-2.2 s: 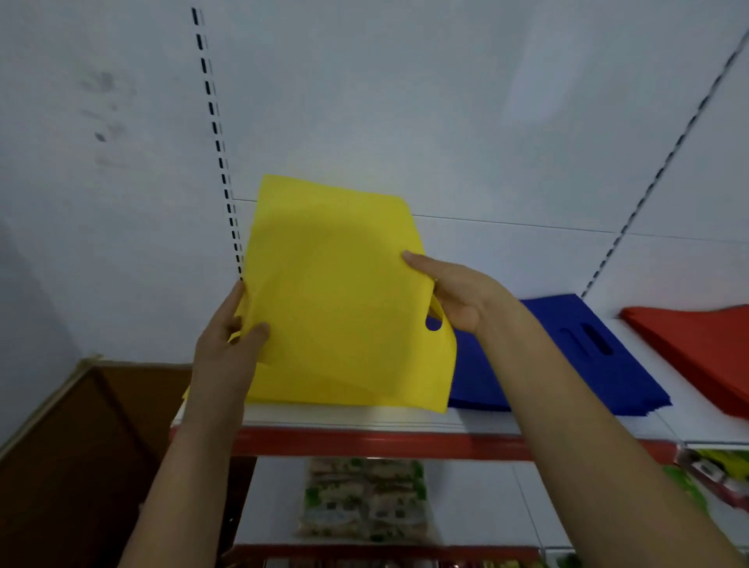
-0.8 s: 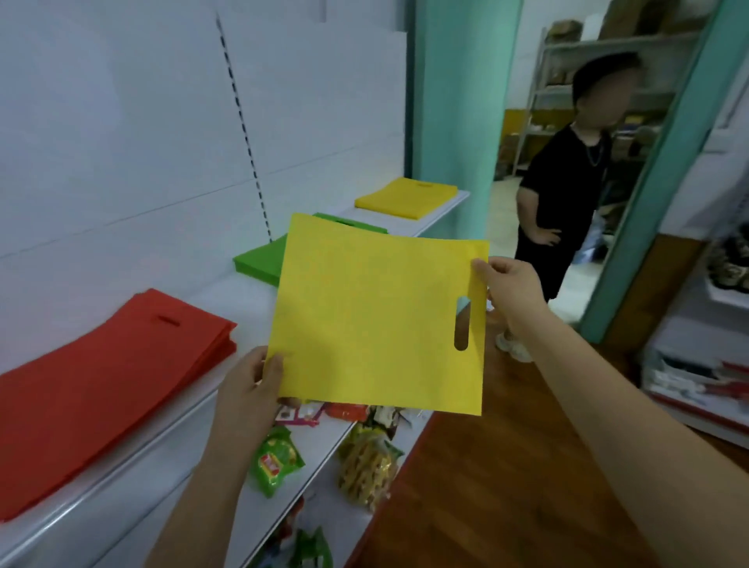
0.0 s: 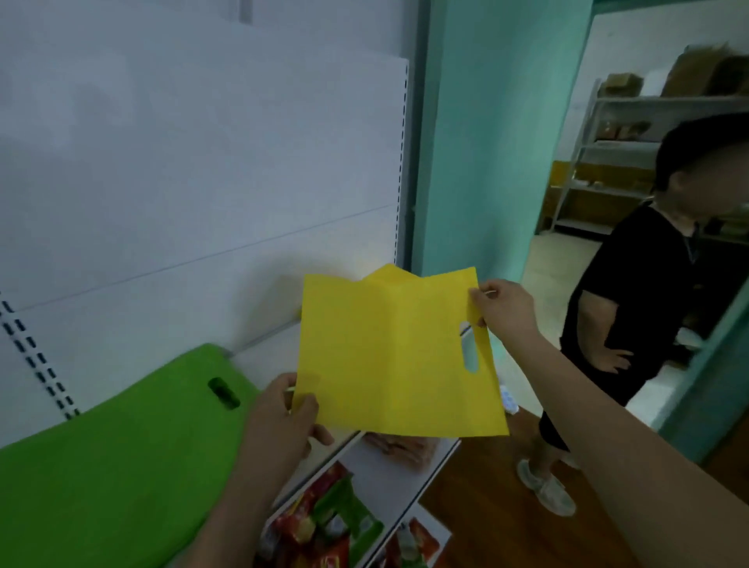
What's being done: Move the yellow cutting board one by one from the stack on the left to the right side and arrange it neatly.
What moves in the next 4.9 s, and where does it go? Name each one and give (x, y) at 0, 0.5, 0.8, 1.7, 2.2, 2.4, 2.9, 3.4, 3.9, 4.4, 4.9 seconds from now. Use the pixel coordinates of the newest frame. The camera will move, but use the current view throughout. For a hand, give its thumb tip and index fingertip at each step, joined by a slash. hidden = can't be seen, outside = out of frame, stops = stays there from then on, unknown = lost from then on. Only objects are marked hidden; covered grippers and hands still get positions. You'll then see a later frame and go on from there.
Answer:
yellow flat bag with handle slot: (396, 354) (400, 311) (393, 317) (391, 298) stops
left hand: (311, 394)/(322, 385) (365, 334)/(363, 360) (367, 336)/(325, 326) (235, 395)/(184, 363) unknown
right hand: (474, 287)/(472, 297) (412, 260)/(410, 263) (407, 260)/(402, 266) (171, 248)/(167, 227) unknown

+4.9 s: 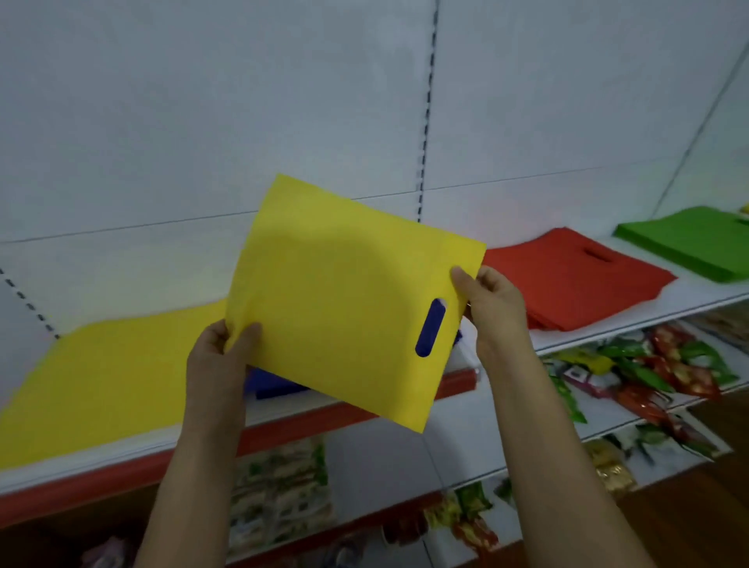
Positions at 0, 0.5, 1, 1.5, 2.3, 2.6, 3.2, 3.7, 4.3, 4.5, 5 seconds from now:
yellow flat bag with handle slot: (351, 299) outside outside outside outside outside stops
left hand: (253, 321)/(248, 313) (643, 316)/(627, 313) outside outside outside outside outside outside (511, 303)/(468, 293) (417, 326)/(373, 319) (117, 386)/(82, 378)
right hand: (454, 273)/(450, 280) outside outside outside outside outside outside (735, 180)/(693, 169) (476, 216)/(452, 205) (391, 243)/(373, 232) (202, 305)/(223, 290)

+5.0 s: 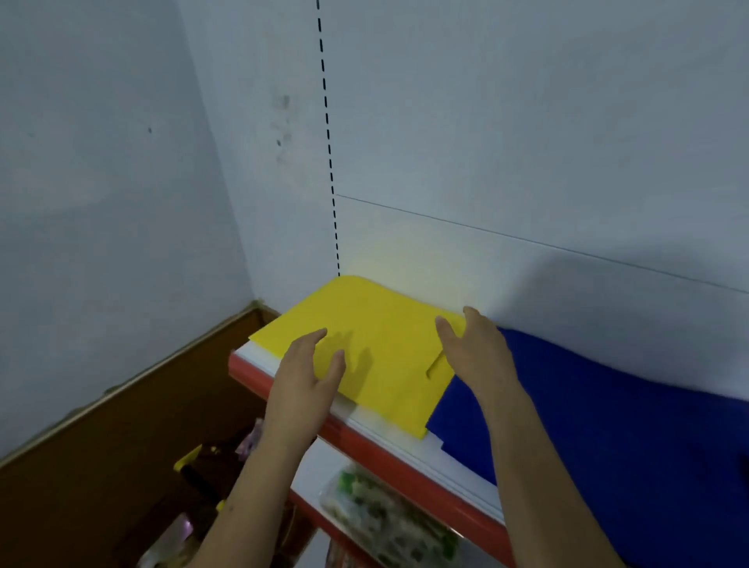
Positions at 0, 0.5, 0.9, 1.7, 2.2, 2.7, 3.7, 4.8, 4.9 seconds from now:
yellow flat bag with handle slot: (365, 345) (366, 341) (331, 308) outside hidden hidden hidden hidden hidden
left hand: (343, 349)/(329, 325) (318, 332)/(313, 321) (271, 300)/(279, 286) (724, 515)/(730, 523) unknown
right hand: (439, 317)/(463, 308) (434, 333)/(440, 341) (394, 288)/(395, 292) outside unknown

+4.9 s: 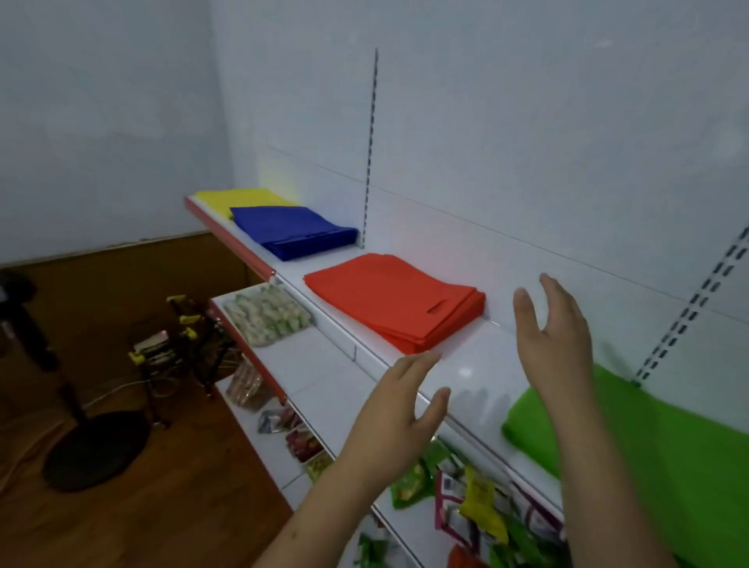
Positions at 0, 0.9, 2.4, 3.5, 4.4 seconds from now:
yellow flat bag with handle slot: (240, 200) (240, 200) (218, 168) (324, 358) outside
left hand: (448, 386)/(442, 347) (222, 215)/(223, 205) (197, 159)/(202, 152) (294, 301)/(295, 308) outside
right hand: (519, 292)/(539, 272) (259, 174)/(280, 167) (242, 164)/(248, 170) (359, 464)/(348, 457) unknown

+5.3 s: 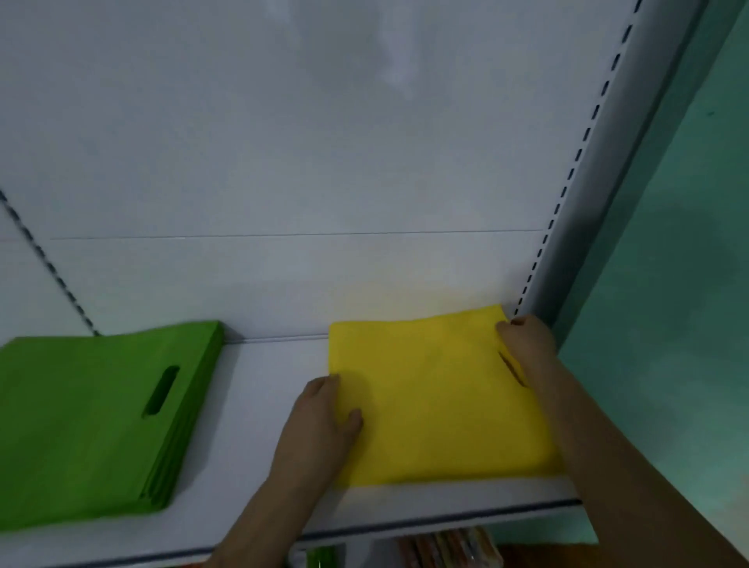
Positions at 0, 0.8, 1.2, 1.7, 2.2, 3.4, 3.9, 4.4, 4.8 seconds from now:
yellow flat bag with handle slot: (433, 396) (261, 422) stops
left hand: (358, 405)/(332, 367) outside unknown
right hand: (501, 328)/(507, 332) outside outside unknown

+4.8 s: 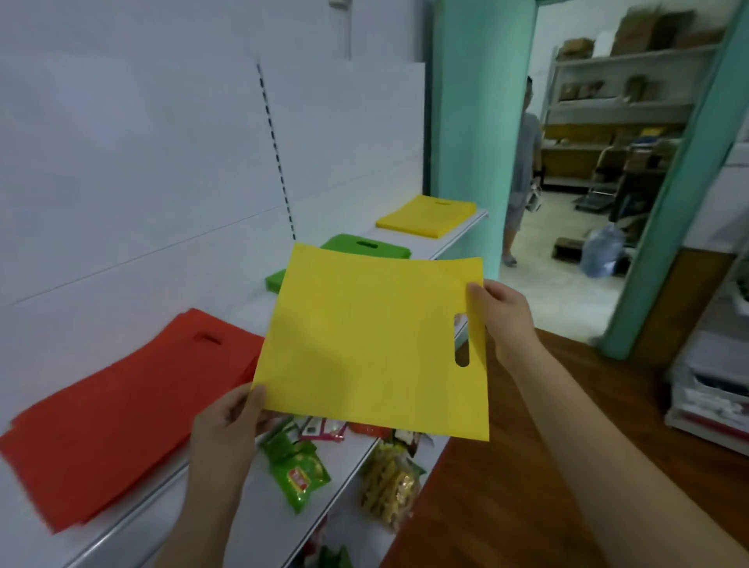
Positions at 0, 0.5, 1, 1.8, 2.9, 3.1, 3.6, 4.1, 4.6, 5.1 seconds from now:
yellow flat bag with handle slot: (377, 340) (442, 254) (427, 208) (431, 219) hidden hidden hidden hidden hidden hidden
left hand: (262, 389)/(272, 388) (384, 270)/(390, 272) (404, 223)/(406, 217) (424, 223)/(403, 222) (331, 301)/(292, 301) (278, 365)/(223, 374) outside unknown
right hand: (472, 287)/(463, 299) (498, 223)/(495, 231) (453, 183)/(454, 187) (428, 199)/(428, 202) (244, 232)/(214, 218) (153, 279)/(121, 259) outside unknown

